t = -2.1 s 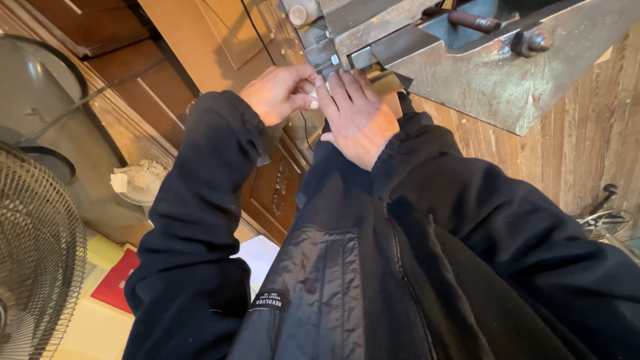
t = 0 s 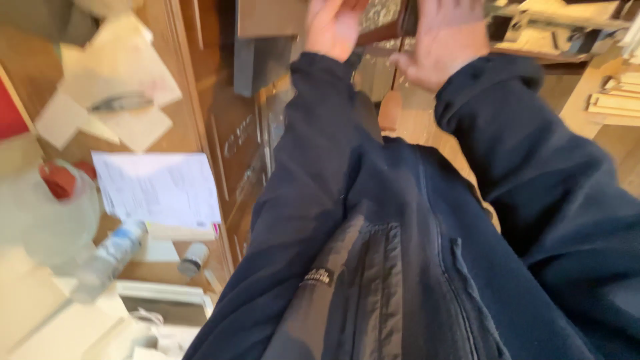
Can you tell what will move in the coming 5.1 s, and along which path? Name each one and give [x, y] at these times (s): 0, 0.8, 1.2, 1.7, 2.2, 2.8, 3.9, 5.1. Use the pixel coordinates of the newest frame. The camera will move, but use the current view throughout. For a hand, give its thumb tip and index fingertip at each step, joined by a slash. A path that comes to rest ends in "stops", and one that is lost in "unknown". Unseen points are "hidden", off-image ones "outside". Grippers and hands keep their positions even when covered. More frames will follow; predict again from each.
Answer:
right hand: [397, 52]/outside [427, 2]/outside [408, 32]/outside [406, 36]/outside [407, 35]/outside [405, 37]/outside [415, 33]/outside [417, 35]/outside

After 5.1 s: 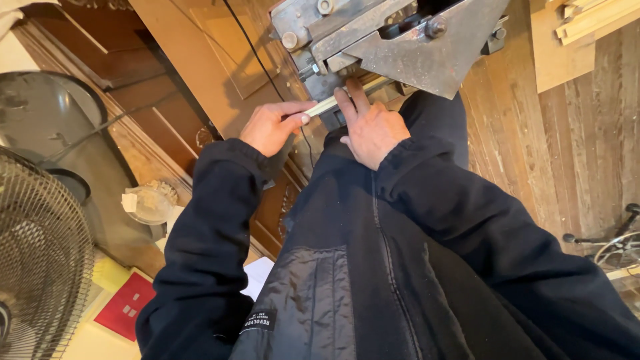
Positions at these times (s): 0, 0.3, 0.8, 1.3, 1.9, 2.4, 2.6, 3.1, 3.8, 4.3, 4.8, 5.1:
pale wooden strip: [342, 100] [343, 99] [343, 100] [342, 98] [341, 100] [342, 97] [338, 100] [264, 155] [408, 165] [507, 154] [508, 154] [504, 151]
pale wooden strip: [340, 96] [341, 95] [341, 96] [340, 94] [339, 96] [340, 93] [336, 96] [274, 150] [420, 164] [609, 34] [615, 30] [617, 28]
small pale wood piece: hidden hidden hidden hidden hidden hidden hidden hidden [433, 195] [618, 48] outside outside
left hand: [305, 117]/[313, 104] [304, 118]/[313, 104] [303, 118]/[312, 105] [304, 116]/[311, 104] [304, 117]/[312, 105] [305, 114]/[312, 103] [291, 122]/[299, 111] [277, 191]/[288, 182] [386, 210]/[402, 193] [487, 196]/[491, 181] [505, 194]/[502, 180] [504, 190]/[499, 178]
right hand: [345, 141]/[343, 87] [344, 142]/[343, 88] [344, 143]/[343, 88] [343, 141]/[342, 86] [344, 143]/[343, 87] [346, 141]/[343, 88] [346, 133]/[336, 89] [363, 120]/[354, 104] [420, 202]/[413, 190] [600, 54]/[605, 38] outside outside

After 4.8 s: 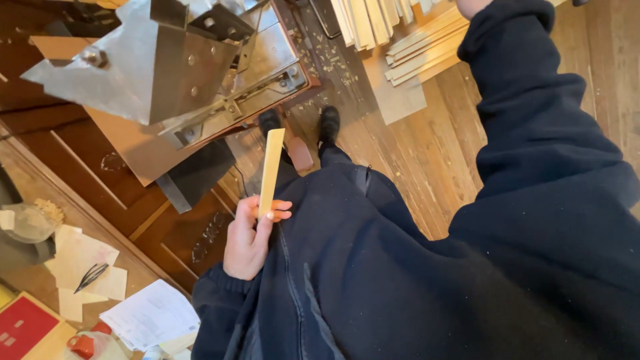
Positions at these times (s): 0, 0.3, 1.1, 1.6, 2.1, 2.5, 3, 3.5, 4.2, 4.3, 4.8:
pale wooden strip: [270, 175] [271, 172] [275, 164] [344, 169] [318, 155] [298, 170] [277, 178] [270, 182] [269, 183] [269, 183] [258, 177]
pale wooden strip: [416, 74] [438, 73] [441, 60] [339, 147] [371, 127] [299, 164] [285, 170] [276, 174] [274, 174] [274, 174] [262, 168]
small pale wood piece: [438, 59] [467, 47] [399, 93] [339, 133] [335, 150] [332, 163] [316, 174] [305, 176] [300, 174] [300, 174] [285, 177]
left hand: [268, 212]/[268, 199] [271, 209]/[270, 198] [275, 200]/[275, 190] [286, 171]/[292, 154] [284, 183]/[286, 169] [277, 175]/[276, 163] [250, 164]/[233, 144] [245, 166]/[229, 148] [243, 166]/[227, 150] [242, 166]/[226, 150] [237, 164]/[221, 152]
right hand: [447, 5]/[452, 10] [448, 45]/[452, 57] [464, 34]/[463, 41] [339, 137]/[337, 156] [373, 109]/[370, 118] [317, 176]/[325, 165] [295, 184]/[301, 179] [285, 185]/[294, 181] [282, 184]/[296, 180] [281, 183]/[297, 180] [275, 197]/[288, 169]

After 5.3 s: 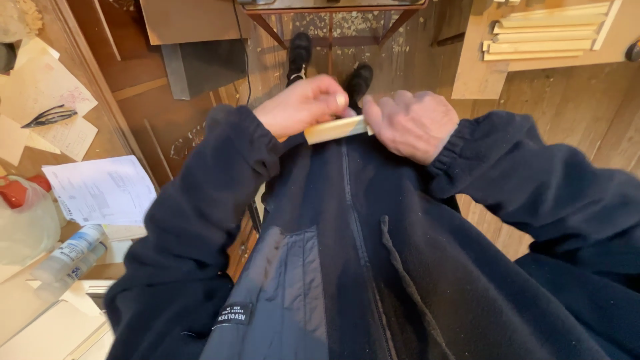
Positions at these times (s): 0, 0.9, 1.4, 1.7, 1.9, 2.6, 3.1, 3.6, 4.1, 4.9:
pale wooden strip: [345, 131] [338, 101] [315, 83] [292, 63] [274, 37] outside outside outside outside outside
pale wooden strip: [345, 123] [339, 87] [317, 70] [291, 50] [273, 23] outside outside outside outside outside
small pale wood piece: [368, 128] [424, 97] [355, 66] hidden hidden hidden hidden hidden hidden hidden
left hand: [338, 92]/[342, 92] [308, 113]/[304, 92] [281, 91]/[280, 67] [270, 75]/[264, 50] [255, 52]/[248, 18] [264, 8]/outside outside outside outside outside
right hand: [383, 118]/[376, 99] [436, 97]/[420, 94] [364, 76]/[356, 43] [327, 67]/[310, 42] [303, 56]/[290, 18] [274, 38]/outside [268, 30]/outside [270, 31]/outside [270, 33]/outside [279, 21]/outside

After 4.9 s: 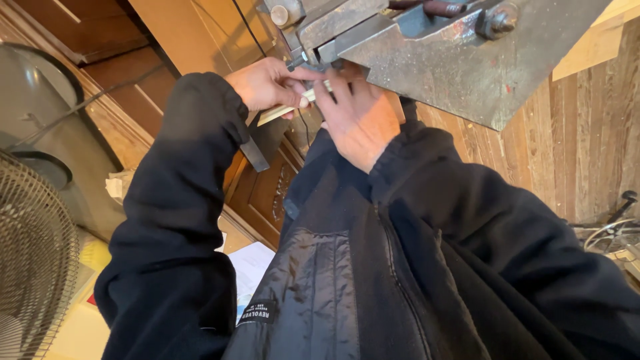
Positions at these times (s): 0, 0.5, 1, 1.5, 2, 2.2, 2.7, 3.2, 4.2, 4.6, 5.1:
pale wooden strip: [298, 105] [301, 104] [297, 104] [295, 107] [296, 103] [296, 104] [294, 99] [302, 95] [318, 87] [315, 85] [321, 81]
pale wooden strip: [297, 101] [300, 99] [296, 100] [294, 103] [295, 99] [295, 101] [292, 96] [300, 92] [315, 83] [312, 80] [319, 76]
left hand: [297, 101]/[322, 77] [302, 107]/[321, 89] [298, 105]/[321, 83] [297, 101]/[319, 83] [298, 101]/[320, 82] [301, 101]/[321, 79] [246, 92]/[235, 82] [264, 158]/[256, 150] [281, 105]/[286, 92] [283, 103]/[287, 91] [287, 101]/[295, 88]
right hand: [326, 125]/[320, 79] [332, 123]/[311, 70] [325, 133]/[314, 80] [317, 133]/[310, 88] [317, 135]/[310, 87] [316, 138]/[311, 89] [327, 132]/[311, 93] [316, 109]/[319, 74] [312, 134]/[315, 92] [313, 138]/[316, 81] [315, 134]/[317, 78]

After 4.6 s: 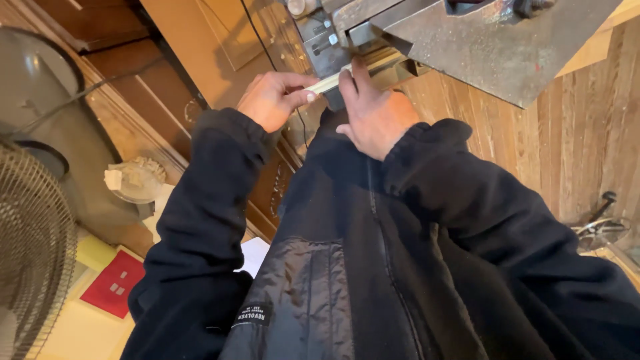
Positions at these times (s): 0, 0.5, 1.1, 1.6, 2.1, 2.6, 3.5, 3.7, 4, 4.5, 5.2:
pale wooden strip: [345, 78] [351, 73] [351, 71] [350, 77] [343, 77] [345, 78] [342, 78] [345, 76] [347, 77] [347, 73] [366, 70]
pale wooden strip: [343, 73] [350, 68] [350, 66] [348, 72] [342, 72] [343, 73] [340, 74] [343, 71] [345, 73] [346, 68] [365, 66]
left hand: [312, 96]/[315, 83] [316, 94]/[324, 81] [312, 91]/[322, 77] [304, 96]/[312, 83] [299, 97]/[306, 87] [295, 98]/[301, 87] [297, 97]/[305, 85] [300, 97]/[305, 86] [299, 98]/[306, 85] [300, 93]/[305, 82] [343, 81]/[347, 64]
right hand: [341, 133]/[348, 73] [341, 129]/[348, 71] [345, 126]/[351, 68] [347, 125]/[352, 67] [346, 125]/[351, 66] [345, 126]/[351, 67] [347, 125]/[352, 66] [347, 125]/[353, 66] [349, 124]/[355, 65] [355, 121]/[359, 62] [355, 119]/[357, 58]

